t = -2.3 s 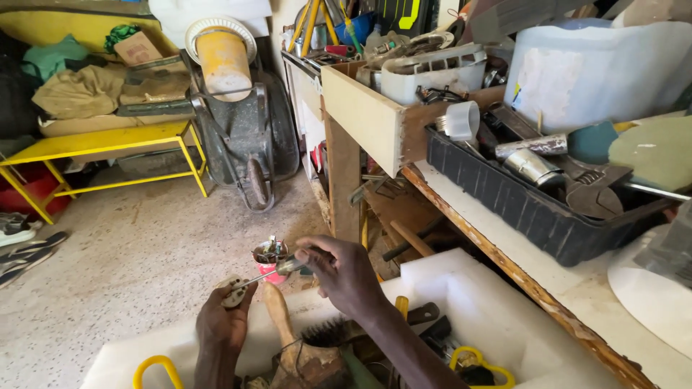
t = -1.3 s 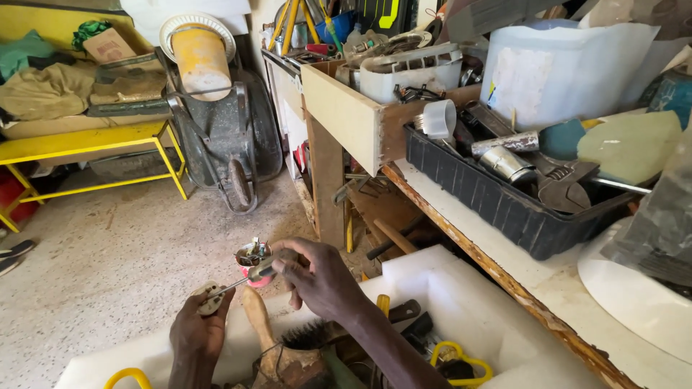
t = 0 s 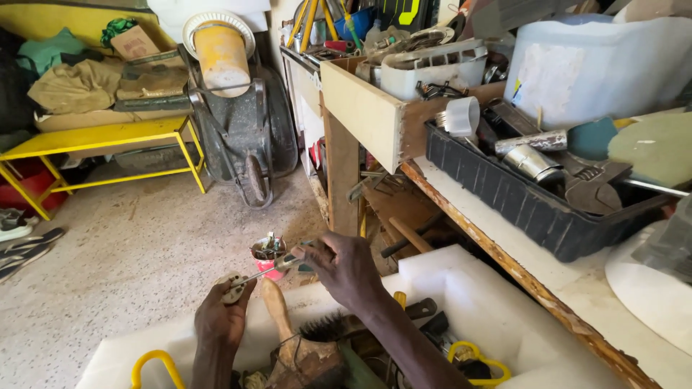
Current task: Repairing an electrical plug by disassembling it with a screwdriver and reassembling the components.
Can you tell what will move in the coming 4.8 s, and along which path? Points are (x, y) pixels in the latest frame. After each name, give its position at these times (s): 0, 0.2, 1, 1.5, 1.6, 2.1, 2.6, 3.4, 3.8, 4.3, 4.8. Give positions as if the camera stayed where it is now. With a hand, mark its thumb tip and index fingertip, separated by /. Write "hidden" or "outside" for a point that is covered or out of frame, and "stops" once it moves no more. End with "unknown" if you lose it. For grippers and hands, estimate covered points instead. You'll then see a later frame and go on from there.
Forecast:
right hand: (296, 251)/(311, 255) (297, 247)/(304, 224) (297, 251)/(298, 241) (300, 258)/(292, 230) (302, 252)/(294, 239) (300, 247)/(303, 246) (297, 250)/(312, 264) (303, 245)/(315, 259) (299, 258)/(292, 242) (303, 243)/(306, 229) (297, 257)/(293, 243)

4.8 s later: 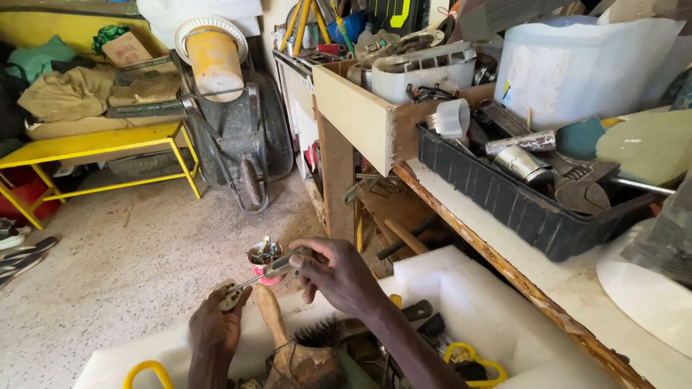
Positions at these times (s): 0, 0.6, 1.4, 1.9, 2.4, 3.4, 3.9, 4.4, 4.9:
screwdriver with dark handle: (272, 270) (272, 271) (283, 273) (278, 275) (293, 258) (290, 262) (290, 267) (285, 263) (288, 256)
left hand: (223, 288)/(226, 288) (224, 288)/(225, 288) (222, 289)/(225, 287) (223, 290)/(225, 288) (215, 284)/(222, 283) (223, 282)/(226, 280) (227, 281)/(229, 281) (226, 287)/(229, 278) (228, 283)/(233, 271)
right hand: (291, 264)/(286, 250) (292, 265)/(286, 246) (301, 249)/(314, 262) (290, 264)/(294, 255) (310, 243)/(316, 237) (302, 249)/(309, 243) (297, 252)/(321, 254) (301, 249)/(309, 246) (299, 249)/(302, 230)

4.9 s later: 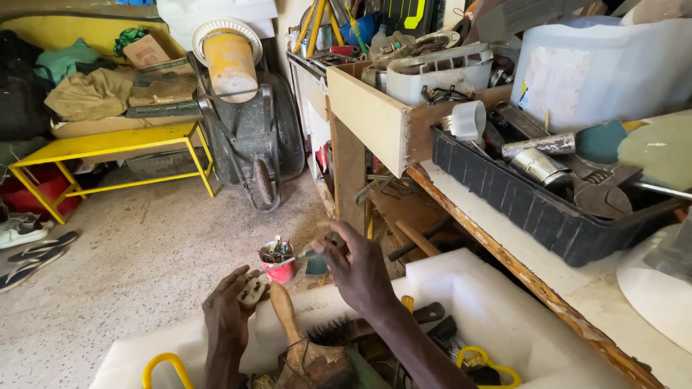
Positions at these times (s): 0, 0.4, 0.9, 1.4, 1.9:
screwdriver with dark handle: (305, 254) (305, 234) (291, 214) (301, 216) (291, 218)
off-white electrical plug: (252, 291) (261, 281) (289, 292) (293, 298) (289, 300)
left hand: (244, 279)/(249, 268) (262, 274)/(261, 260) (295, 273)/(296, 276) (287, 265)/(304, 291) (285, 262)/(300, 286)
right hand: (315, 247)/(318, 229) (317, 217)/(323, 212) (270, 172)/(272, 157) (287, 182)/(288, 169) (274, 194)/(272, 177)

